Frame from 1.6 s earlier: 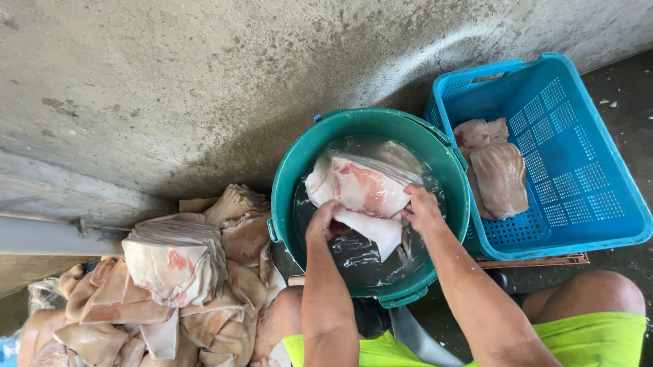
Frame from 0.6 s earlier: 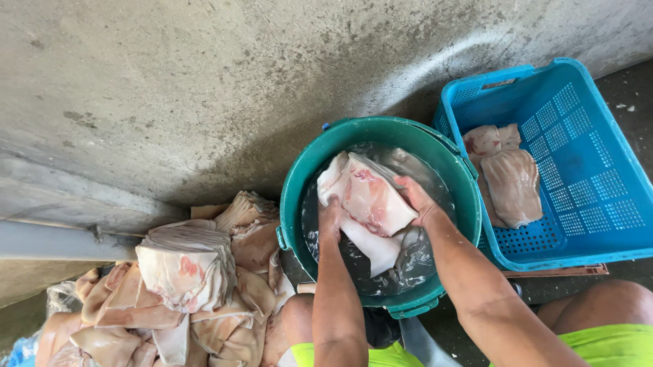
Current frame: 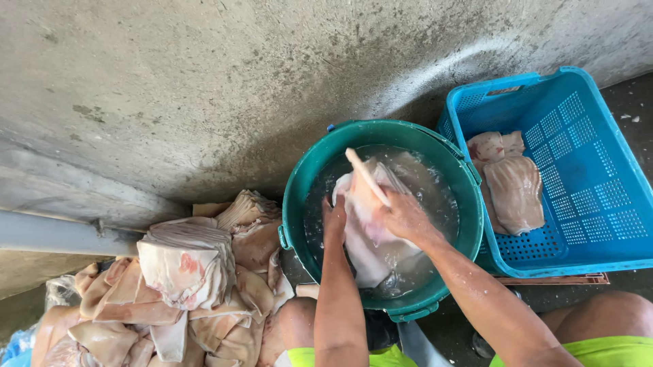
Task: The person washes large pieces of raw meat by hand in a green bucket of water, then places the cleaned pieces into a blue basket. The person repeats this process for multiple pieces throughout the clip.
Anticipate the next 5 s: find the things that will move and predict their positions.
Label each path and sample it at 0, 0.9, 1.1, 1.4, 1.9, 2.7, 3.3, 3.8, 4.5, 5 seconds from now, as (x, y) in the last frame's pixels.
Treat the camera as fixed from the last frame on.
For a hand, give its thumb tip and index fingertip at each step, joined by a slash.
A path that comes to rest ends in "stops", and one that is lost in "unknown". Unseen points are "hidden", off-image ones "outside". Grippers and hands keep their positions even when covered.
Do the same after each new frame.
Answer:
squarish pork skin piece: (369, 188) (354, 204) (362, 204) (353, 201) (353, 213) (361, 196) (374, 209) (376, 206) (352, 191) (384, 185)
left hand: (338, 191)/(332, 194) (338, 200)/(345, 198) (336, 201)/(347, 196) (333, 198)/(345, 194) (332, 201)/(348, 197) (336, 196)/(342, 193) (345, 204)/(362, 198) (335, 201)/(359, 195) (342, 193)/(353, 184) (367, 180)/(361, 175)
right hand: (382, 209)/(375, 186) (354, 213)/(353, 208) (347, 222)/(338, 208) (352, 204)/(353, 188) (343, 213)/(339, 196) (367, 184)/(369, 180) (359, 216)/(354, 197) (352, 220)/(344, 199) (357, 212)/(361, 199) (394, 184)/(388, 177)

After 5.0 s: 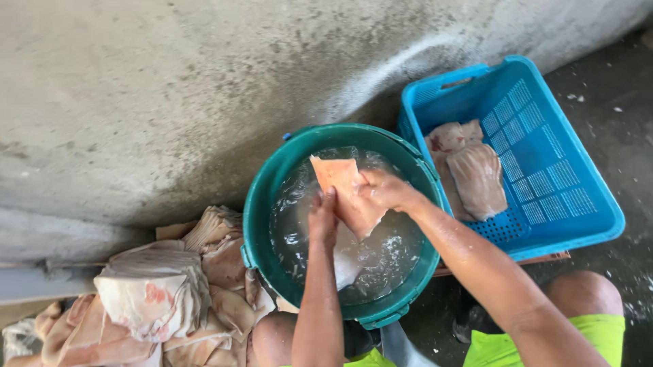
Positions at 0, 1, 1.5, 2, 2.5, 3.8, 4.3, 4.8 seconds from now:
squarish pork skin piece: (347, 194) (459, 187) (460, 191) (465, 203) stops
wrinkled pork skin piece: hidden hidden hidden hidden hidden (374, 237) (389, 254) (367, 266)
tan pointed pork skin piece: hidden hidden hidden hidden hidden (363, 211) (370, 222) (367, 226)
left hand: (331, 190)/(326, 185) (450, 189)/(435, 165) (441, 202)/(430, 173) (481, 152)/(474, 114) (322, 216)/(294, 214) (359, 215)/(343, 216) (393, 244)/(348, 223) (352, 229)/(318, 216)
right hand: (356, 191)/(350, 185) (472, 188)/(474, 186) (479, 189)/(488, 181) (487, 142)/(491, 134) (364, 186)/(369, 175) (368, 224)/(365, 222) (384, 237)/(378, 226) (364, 234)/(354, 228)

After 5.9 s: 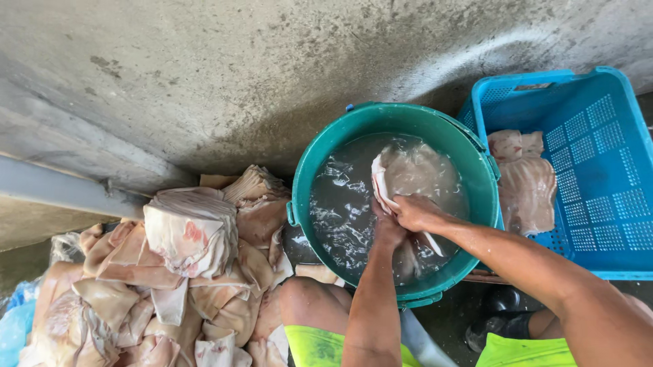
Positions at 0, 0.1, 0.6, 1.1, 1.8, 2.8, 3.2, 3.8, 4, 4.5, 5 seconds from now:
wrinkled pork skin piece: (406, 250) (403, 251) (388, 254) (371, 257) hidden (369, 188) (376, 184) (393, 192) (364, 184) (374, 206) (386, 208)
pink fatty pork skin piece: hidden hidden (411, 219) (408, 204) (404, 180) (390, 185) (388, 173) (424, 193) (476, 195) (400, 186) (419, 182)
tan pointed pork skin piece: (400, 204) (405, 202) (452, 206) (443, 191) hidden (445, 184) stops
left hand: (417, 223)/(376, 193) (405, 217)/(368, 197) (375, 248)/(375, 232) (362, 261)/(362, 257) (350, 176)/(351, 175) (365, 180)/(382, 180) (379, 182)/(378, 174) (385, 196)/(379, 188) (359, 189)/(355, 185) (378, 205)/(383, 202) (391, 224)/(397, 212)
right hand: (399, 216)/(397, 209) (397, 207)/(399, 206) (433, 192)/(425, 174) (422, 190)/(418, 185) (404, 186)/(400, 163) (382, 214)/(388, 176) (397, 194)/(396, 175) (430, 187)/(422, 171) (486, 184)/(475, 164) (397, 194)/(409, 198) (422, 168)/(421, 154)

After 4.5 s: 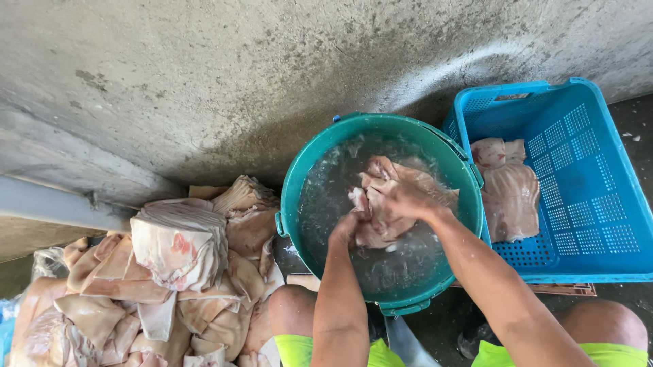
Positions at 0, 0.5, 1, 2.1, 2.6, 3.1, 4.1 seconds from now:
wrinkled pork skin piece: (365, 214) (377, 216) (393, 181) (373, 206) (375, 188) (378, 180) (380, 196)
pink fatty pork skin piece: (390, 194) (408, 189) (436, 158) (415, 179) stops
left hand: (369, 214)/(374, 210) (382, 231)/(388, 219) (394, 196)/(385, 177) (367, 197)/(358, 187) (366, 203)/(361, 178) (372, 200)/(367, 169) (372, 192)/(369, 183)
right hand: (388, 202)/(399, 205) (410, 177)/(409, 162) (447, 144)/(458, 129) (376, 202)/(378, 186) (371, 203)/(373, 174) (380, 191)/(383, 148) (381, 196)/(373, 185)

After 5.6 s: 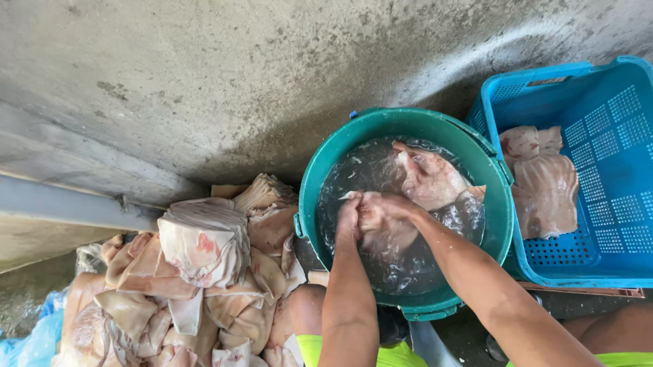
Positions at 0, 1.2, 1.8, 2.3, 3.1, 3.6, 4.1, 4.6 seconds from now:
wrinkled pork skin piece: (382, 224) (373, 214) (372, 209) (390, 226) (388, 225) (412, 161) (565, 149) (571, 222)
left hand: (358, 191)/(365, 189) (347, 199)/(361, 199) (353, 194)/(367, 187) (378, 214)/(370, 215) (374, 221)/(367, 217) (397, 179)/(394, 174) (540, 158)/(541, 131) (565, 220)/(570, 204)
right hand: (367, 202)/(361, 198) (371, 197)/(373, 188) (369, 205)/(369, 195) (383, 208)/(388, 191) (374, 214)/(377, 192) (430, 166)/(435, 152) (595, 146)/(606, 130) (601, 207)/(610, 198)

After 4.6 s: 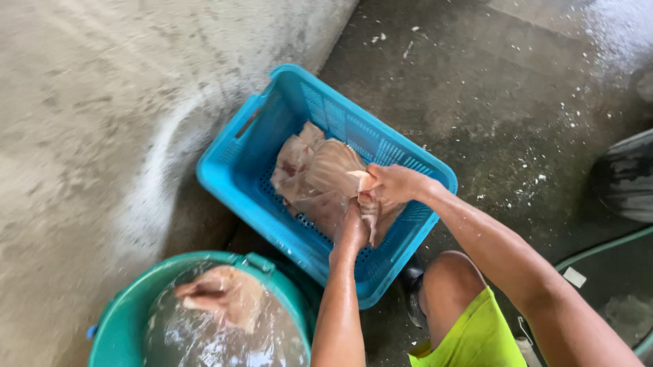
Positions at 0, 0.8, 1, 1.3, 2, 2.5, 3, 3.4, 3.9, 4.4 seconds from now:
pink fatty pork skin piece: (220, 296) (220, 296) (220, 296) (220, 296) (246, 282) (251, 323) (229, 313) (275, 324) (281, 325) (270, 330)
left hand: (366, 215)/(360, 197) (379, 192)/(354, 167) (365, 183)/(340, 156) (301, 214)/(270, 181) (218, 331)/(219, 327) (214, 331)/(217, 321) (204, 336)/(212, 322) (231, 325)/(242, 314) (239, 326)/(250, 319) (244, 324)/(245, 317)
right hand: (372, 195)/(373, 178) (373, 170)/(373, 163) (352, 173)/(349, 165) (285, 209)/(286, 198) (229, 297)/(237, 260) (239, 340)/(230, 322) (213, 327)/(218, 316) (236, 326)/(244, 332) (225, 311)/(233, 309) (214, 306)/(227, 314)

